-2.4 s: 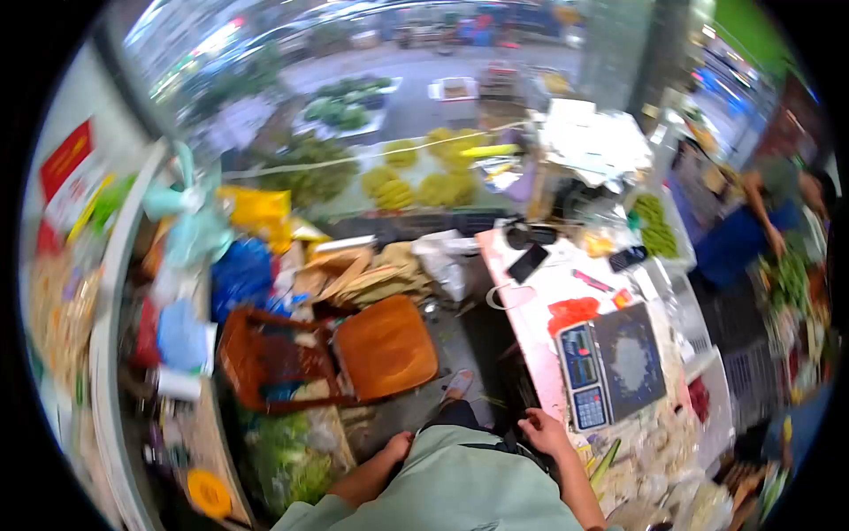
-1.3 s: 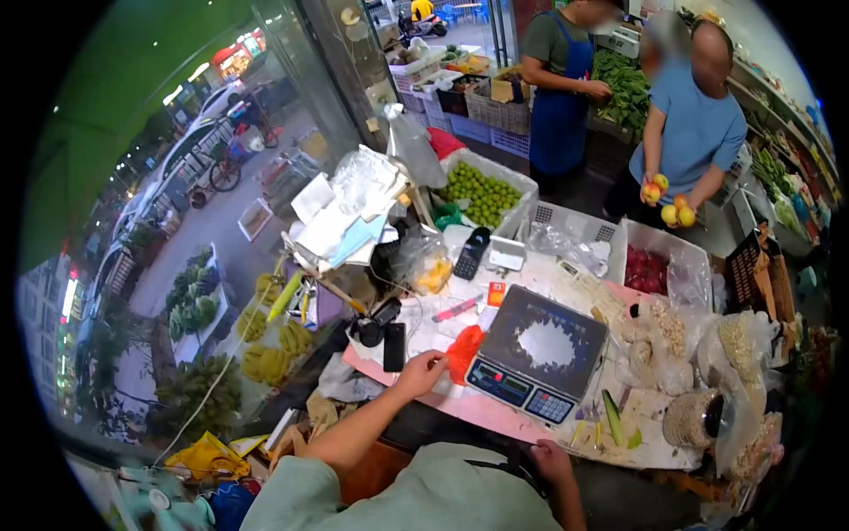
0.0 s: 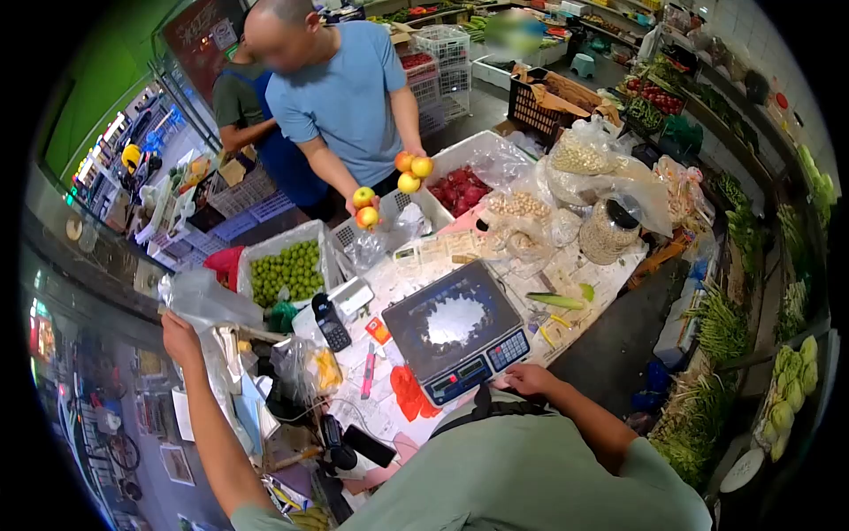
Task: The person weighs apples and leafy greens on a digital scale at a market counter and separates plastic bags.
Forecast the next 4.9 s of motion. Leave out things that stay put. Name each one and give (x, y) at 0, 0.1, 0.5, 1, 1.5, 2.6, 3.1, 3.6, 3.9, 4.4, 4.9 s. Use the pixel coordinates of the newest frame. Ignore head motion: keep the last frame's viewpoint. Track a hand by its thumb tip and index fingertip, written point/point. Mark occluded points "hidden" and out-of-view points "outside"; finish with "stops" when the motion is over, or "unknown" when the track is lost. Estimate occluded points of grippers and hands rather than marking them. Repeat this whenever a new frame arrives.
clear plastic bag for apples: (206, 297) (212, 298) (345, 284) (472, 296) (462, 321) (459, 327) (487, 234) (496, 233) stops
left hand: (170, 309)/(171, 314) (176, 312)/(177, 321) (379, 333)/(378, 323) (465, 334)/(457, 325) (425, 347)/(429, 344) (415, 351)/(397, 343) (446, 429)/(441, 429) (540, 520)/(545, 524) (515, 505)/(515, 509) outside outside
right hand: (505, 380)/(507, 371) (502, 376)/(502, 367) (486, 343)/(480, 338) (479, 327)/(481, 329) (501, 317)/(508, 316) (497, 280)/(491, 274) (513, 244)/(515, 244) (510, 314)/(515, 285) (507, 407)/(489, 384) (511, 452)/(492, 442) (464, 517)/(440, 512)

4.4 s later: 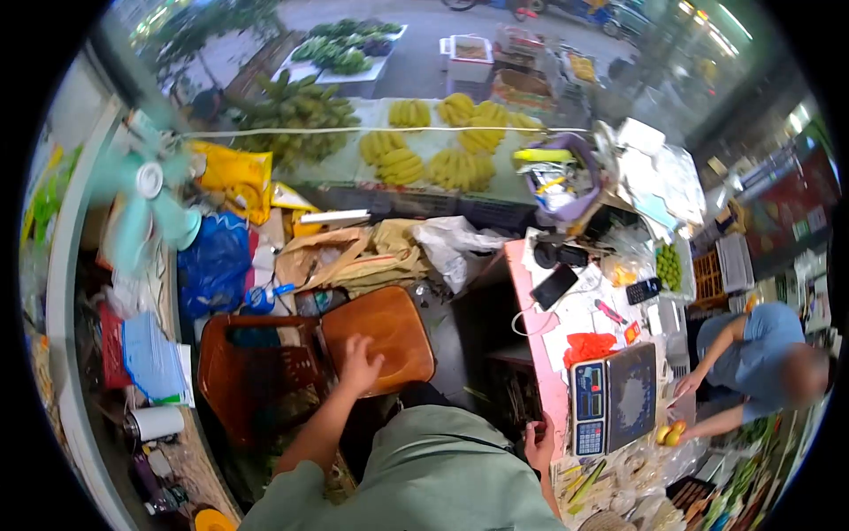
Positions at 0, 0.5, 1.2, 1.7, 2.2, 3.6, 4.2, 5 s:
bundle of white plastic bags: hidden hidden hidden hidden hidden hidden (398, 278) (515, 385)
left hand: (379, 357)/(368, 340) (207, 338)/(188, 338) (216, 340)/(205, 347) (205, 366)/(194, 369) (208, 383)/(189, 385) (218, 387)/(198, 392) (238, 341)/(216, 344) (499, 377)/(512, 365)
right hand: (529, 426)/(544, 411) (480, 361)/(492, 337) (397, 282)/(399, 274) (436, 237)/(440, 234) (457, 240)/(460, 230) (473, 270)/(478, 268) (414, 292)/(415, 293) (534, 425)/(543, 398)

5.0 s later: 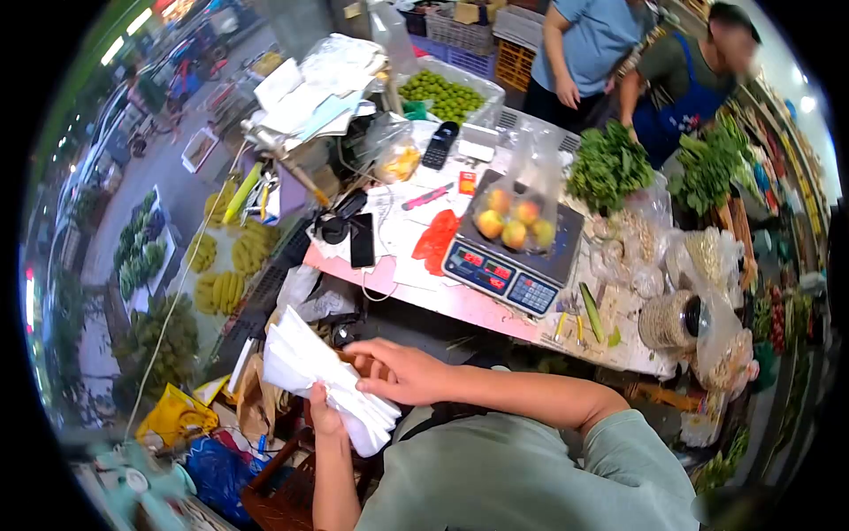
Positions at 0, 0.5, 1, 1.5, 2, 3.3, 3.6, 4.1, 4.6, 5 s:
clear plastic bag for apples: (520, 202) (520, 202) (520, 202) (520, 202) (511, 200) (513, 149) (525, 136) stops
bundle of white plastic bags: (329, 380) (383, 373) (373, 290) (394, 235) (382, 244) (349, 352) (351, 289) (361, 249) (378, 249) (365, 270)
left hand: (313, 387)/(338, 358) (355, 367)/(374, 351) (353, 258)/(380, 262) (386, 201)/(410, 217) (362, 213)/(390, 221) (316, 344)/(343, 334) (326, 279)/(348, 275) (343, 234)/(373, 238) (363, 232)/(395, 247) (336, 242)/(382, 245)
right hand: (364, 396)/(354, 368) (445, 371)/(445, 370) (551, 311)/(567, 301) (534, 296)/(561, 295) (526, 183)/(551, 175) (525, 159)/(530, 160) (522, 136)/(527, 144) (400, 182)/(407, 174) (389, 254)/(399, 258) (381, 269)/(386, 244)

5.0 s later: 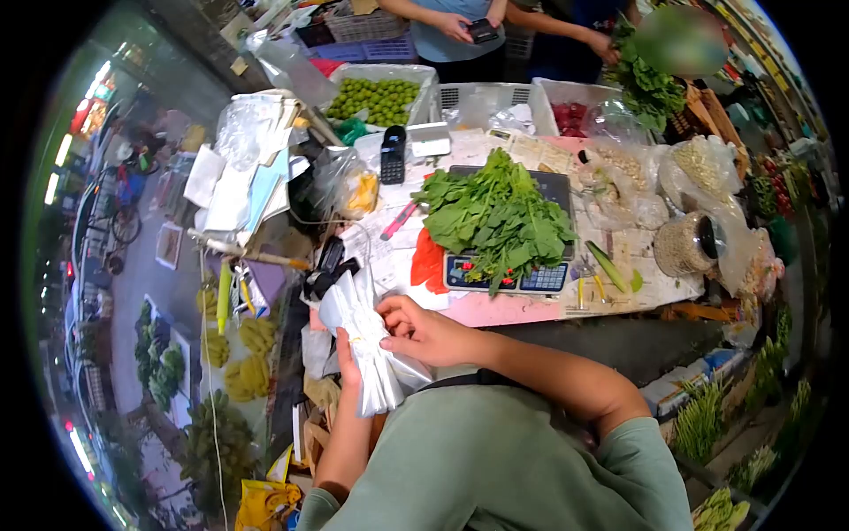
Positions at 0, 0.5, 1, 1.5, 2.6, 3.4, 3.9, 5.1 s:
bundle of white plastic bags: (371, 345) (345, 380) (328, 352) (365, 358) (357, 360) (350, 353) (355, 330) (328, 281)
left hand: (331, 327)/(376, 307) (307, 363)/(335, 349) (286, 327)/(316, 315) (352, 354)/(377, 333) (342, 363)/(344, 350) (370, 362)/(352, 342) (365, 340)/(356, 327) (337, 286)/(332, 274)
right hand: (386, 346)/(380, 315) (396, 411)/(402, 405) (428, 380)/(437, 371) (398, 372)/(384, 330) (379, 384)/(373, 355) (382, 381)/(374, 309) (394, 355)/(379, 314) (350, 277)/(347, 263)

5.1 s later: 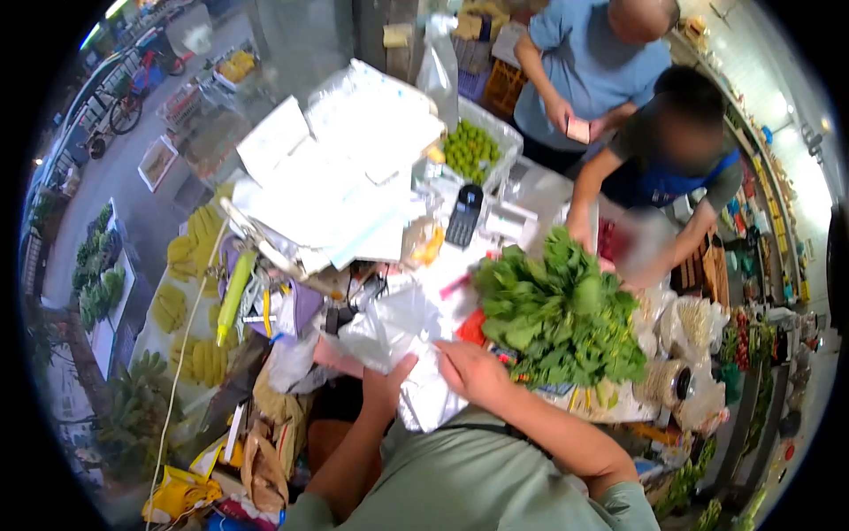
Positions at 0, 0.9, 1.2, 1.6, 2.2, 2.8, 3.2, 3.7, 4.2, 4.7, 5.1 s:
bundle of white plastic bags: (405, 352) (370, 348) stops
thin translucent plastic bag: hidden (502, 103) (478, 127) (471, 103) (453, 86) (456, 85) (456, 86) (492, 132) (449, 76) (446, 63) (443, 69)
left hand: (413, 360)/(402, 339) (386, 338)/(375, 337) (379, 334)/(369, 325) (376, 330)/(368, 325) (378, 336)/(371, 325) stops
right hand: (441, 362)/(440, 346) (538, 20)/(540, 26) (450, 44)/(456, 43) (457, 14)/(461, 17) (437, 34)/(443, 32) (448, 19)/(450, 15) (456, 16)/(459, 13) (498, 56)/(504, 63) (443, 13)/(453, 22) (433, 46)/(440, 17) (453, 107)/(449, 70)

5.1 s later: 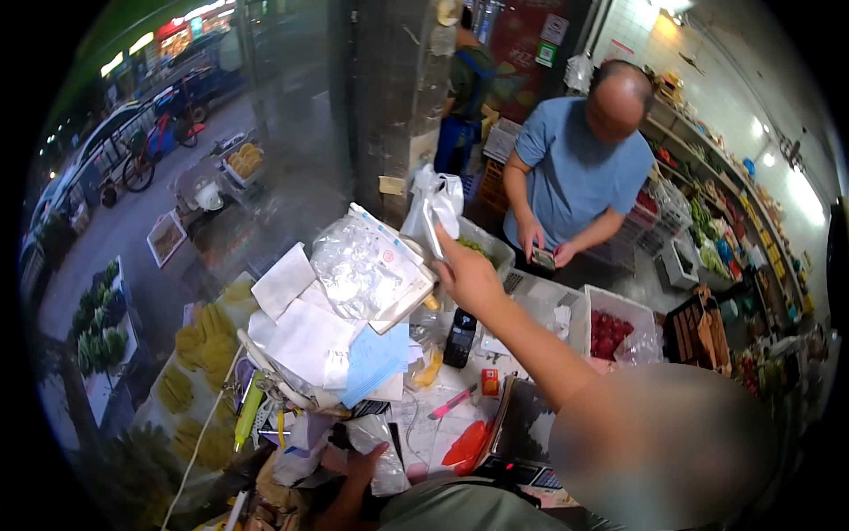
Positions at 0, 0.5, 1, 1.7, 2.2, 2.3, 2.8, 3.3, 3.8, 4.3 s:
bundle of white plastic bags: (378, 454) (433, 448) (412, 434) (434, 459) (443, 450) (441, 450) (442, 445) (456, 439) (450, 440) (430, 445)
left hand: (386, 447)/(375, 444) (431, 433)/(430, 431) (381, 422)/(401, 415) (409, 449)/(441, 435) (449, 453)/(442, 433) (447, 451)/(440, 434) (421, 439)/(440, 427) (432, 437)/(433, 427) (438, 438)/(434, 422) (422, 431)/(421, 424)
right hand: (444, 265)/(439, 230) (444, 465)/(447, 457) (498, 484)/(496, 481) (450, 484)/(459, 444) (458, 477)/(466, 441) (458, 475)/(465, 442) (457, 462)/(466, 441) (497, 430)/(494, 431) (467, 444)/(466, 432) (533, 270)/(534, 274)

